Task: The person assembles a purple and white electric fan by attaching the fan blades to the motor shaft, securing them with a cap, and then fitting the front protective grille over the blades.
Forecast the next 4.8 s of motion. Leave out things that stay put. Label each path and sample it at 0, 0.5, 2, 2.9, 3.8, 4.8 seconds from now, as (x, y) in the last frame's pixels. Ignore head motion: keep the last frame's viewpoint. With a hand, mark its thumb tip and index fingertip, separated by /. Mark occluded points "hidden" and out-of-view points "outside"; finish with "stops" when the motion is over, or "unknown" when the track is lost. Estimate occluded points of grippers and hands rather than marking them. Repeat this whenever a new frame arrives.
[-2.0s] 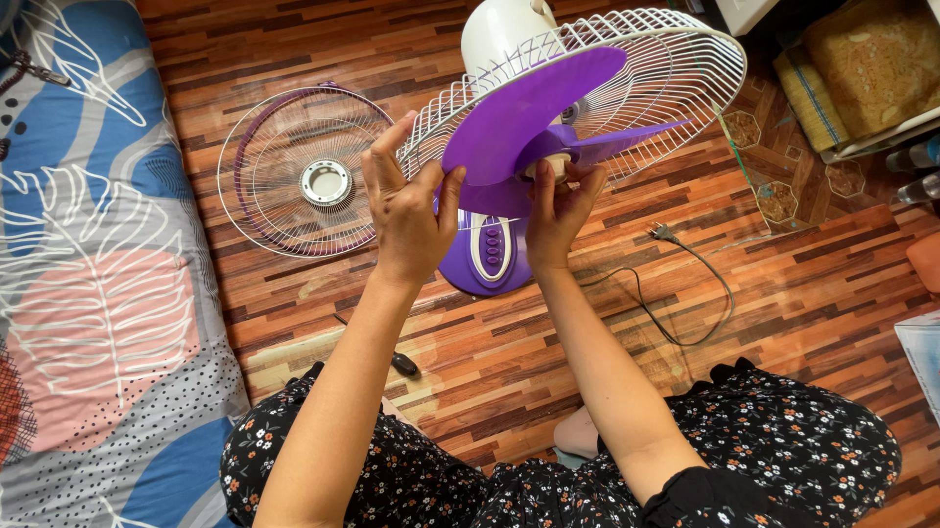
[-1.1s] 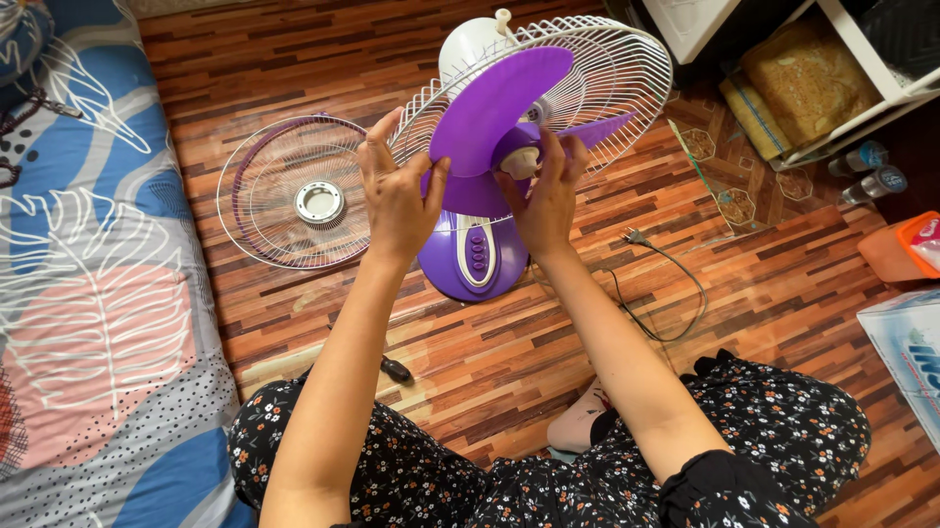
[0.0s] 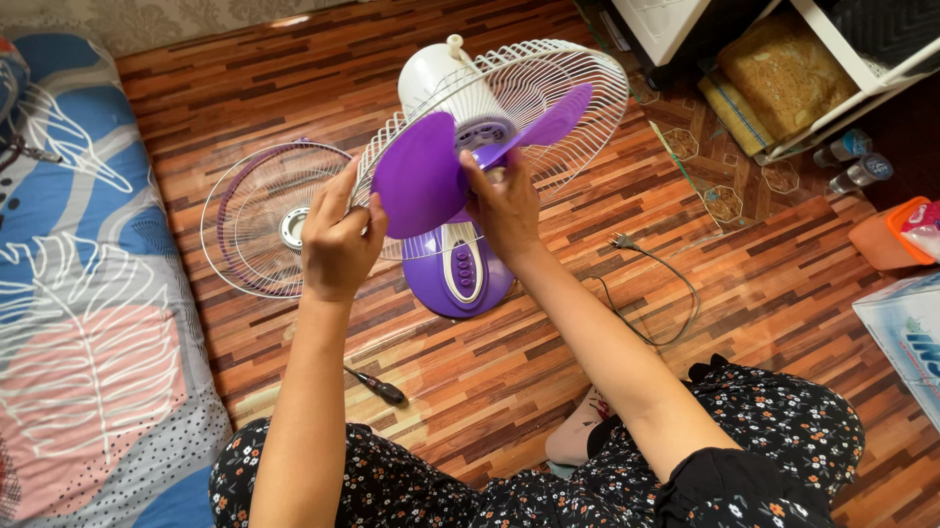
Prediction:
white blade locking cap: (492, 176) (489, 184) (481, 179) (480, 177) (471, 177) (481, 174)
left hand: (378, 193)/(366, 212) (376, 179)/(356, 161) (355, 134)/(363, 111) (372, 124)/(360, 90) (366, 132)/(357, 96) (429, 139)/(414, 149)
right hand: (461, 193)/(462, 158) (483, 209)/(461, 176) (451, 193)/(495, 147) (456, 172)/(512, 145) (447, 186)/(479, 138) (496, 162)/(496, 178)

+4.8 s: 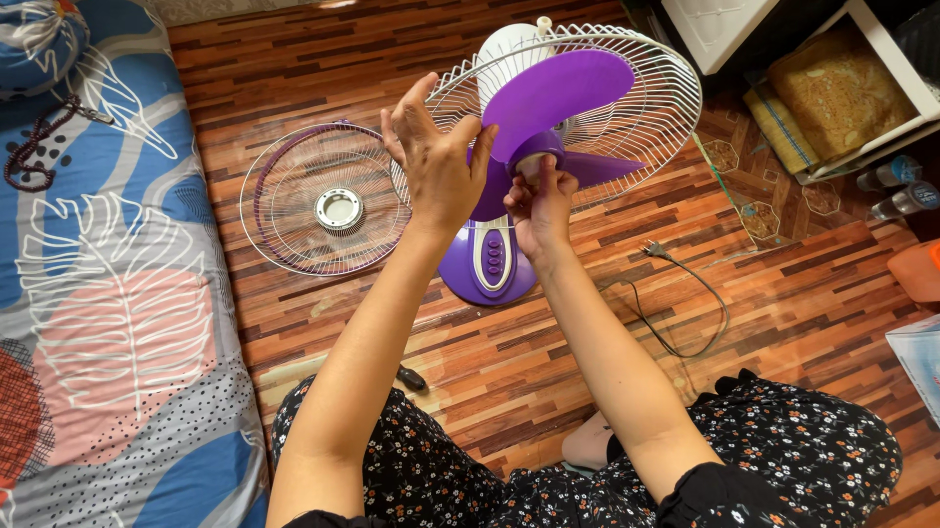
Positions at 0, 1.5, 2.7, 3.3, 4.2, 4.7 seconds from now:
left hand: (499, 127)/(481, 136) (399, 174)/(400, 124) (398, 203)/(389, 161) (305, 303)/(301, 282) (318, 302)/(312, 290) (319, 305)/(315, 292)
right hand: (554, 157)/(550, 173) (504, 176)/(565, 131) (528, 180)/(506, 149) (479, 299)/(466, 273) (413, 286)/(398, 267) (419, 300)/(407, 277)

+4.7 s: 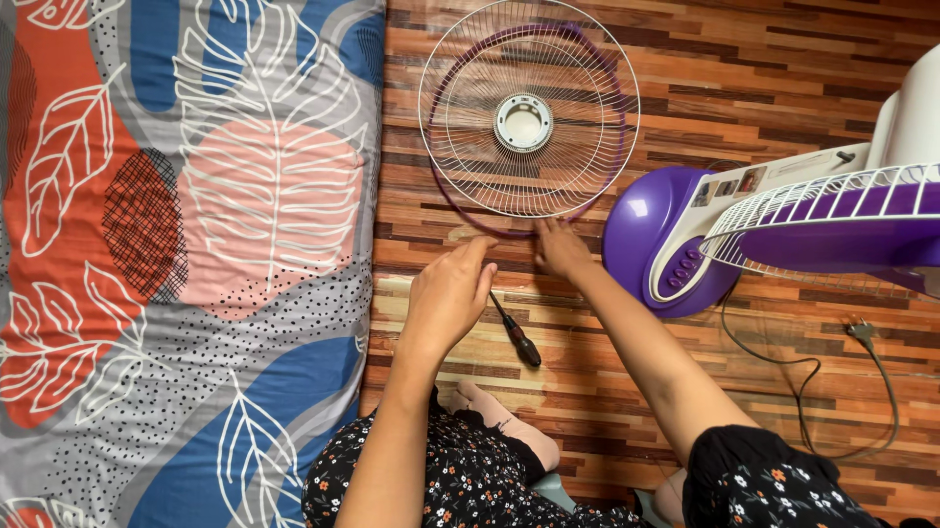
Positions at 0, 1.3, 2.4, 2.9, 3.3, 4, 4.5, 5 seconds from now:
white wire front grille: (526, 114) (544, 93) (555, 112) stops
purple plastic grille ring: (526, 129) (500, 194) (491, 246) (564, 289) (628, 317) (716, 298) (799, 254) (823, 207)
left hand: (494, 263)/(493, 242) (457, 270)/(459, 265) (501, 348)/(485, 344) (548, 383)/(534, 362) (573, 319)/(568, 298) (821, 341)/(827, 315) (878, 313)/(877, 286) (752, 171)/(772, 132)
right hand: (543, 252)/(541, 220) (583, 185)/(584, 186) (596, 253)/(600, 241) (685, 309)/(673, 304) (795, 344)/(794, 331) (840, 329)/(924, 310) outside outside

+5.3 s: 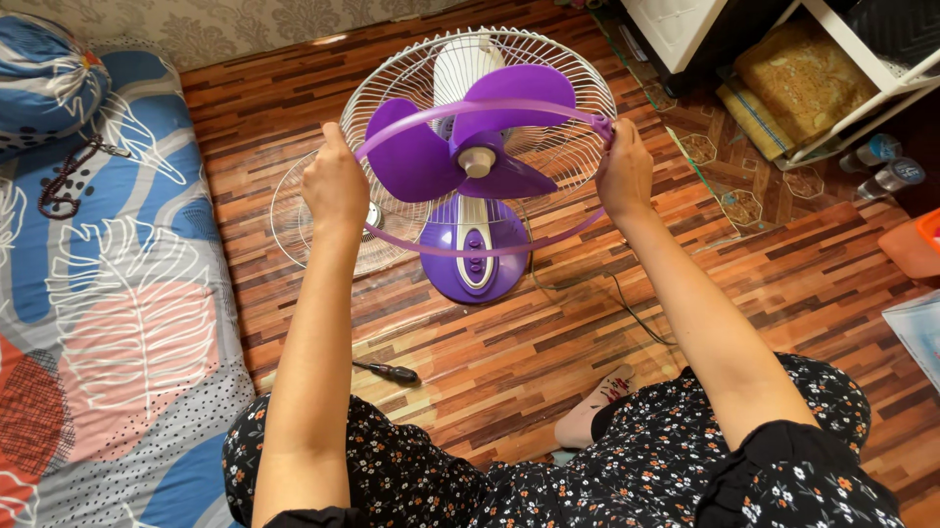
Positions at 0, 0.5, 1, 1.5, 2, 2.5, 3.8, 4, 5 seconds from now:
purple plastic grille ring: (482, 179) (480, 183) (484, 154) (481, 142) (479, 146) (474, 150) (589, 285) (559, 279) (491, 170)
left hand: (339, 155)/(335, 143) (350, 156)/(338, 145) (368, 147)/(341, 119) (363, 122)/(353, 117) (362, 137)/(352, 131) (358, 133)/(347, 136) (466, 159)/(470, 121) (462, 160)/(467, 144) (379, 104)/(379, 95)
right hand: (613, 143)/(613, 138) (615, 150)/(617, 149) (621, 108)/(624, 92) (588, 77)/(588, 60) (571, 80)/(570, 58) (559, 85)/(554, 58) (483, 143)/(467, 147) (493, 144)/(480, 142) (589, 82)/(584, 66)

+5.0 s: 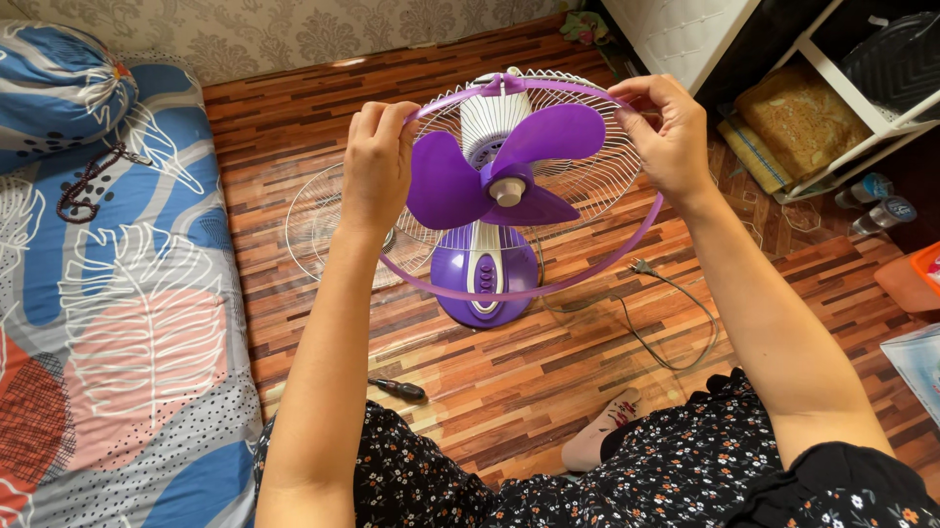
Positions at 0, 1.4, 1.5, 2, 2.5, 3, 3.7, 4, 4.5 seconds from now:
purple plastic grille ring: (519, 188) (510, 168) (507, 166) (509, 164) (499, 161) (499, 163) (507, 167) stops
left hand: (416, 121)/(416, 112) (390, 136)/(386, 142) (385, 142)/(378, 152) (376, 158)/(374, 161) (372, 175)/(361, 184) (378, 203)/(383, 212) (411, 237)/(412, 243) (427, 244)/(427, 247) (440, 254)/(436, 246)
right hand: (615, 109)/(612, 95) (615, 111)/(614, 103) (616, 114)/(615, 106) (626, 126)/(633, 127) (621, 167)/(631, 170) (616, 182)/(624, 188) (598, 214)/(597, 221) stops

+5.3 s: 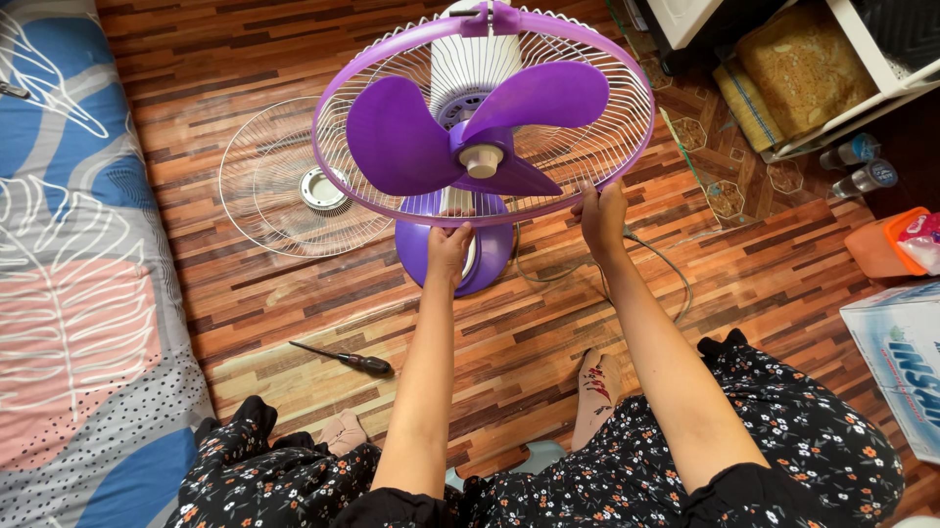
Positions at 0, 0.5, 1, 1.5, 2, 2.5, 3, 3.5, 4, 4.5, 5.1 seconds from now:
purple plastic grille ring: (483, 117) (481, 117) (481, 116) (482, 115) (480, 114) (481, 117) (489, 115) (488, 126) (483, 130) (486, 138) (488, 136)
left hand: (466, 223)/(462, 213) (468, 220)/(459, 212) (440, 221)/(421, 203) (324, 168)/(315, 146) (309, 97)/(302, 99) (304, 116)/(302, 107) (303, 116)/(304, 97) (307, 123)/(308, 103) (321, 120)/(315, 110) (414, 58)/(399, 52) (409, 63)/(393, 54)
right hand: (586, 181)/(588, 183) (586, 182)/(589, 188) (586, 181)/(587, 191) (582, 180)/(584, 184) (578, 180)/(578, 192) (551, 196)/(551, 194) (530, 215)/(532, 209) (617, 121)/(642, 100) (585, 65)/(592, 47) (593, 73)/(600, 58) (584, 70)/(591, 52)

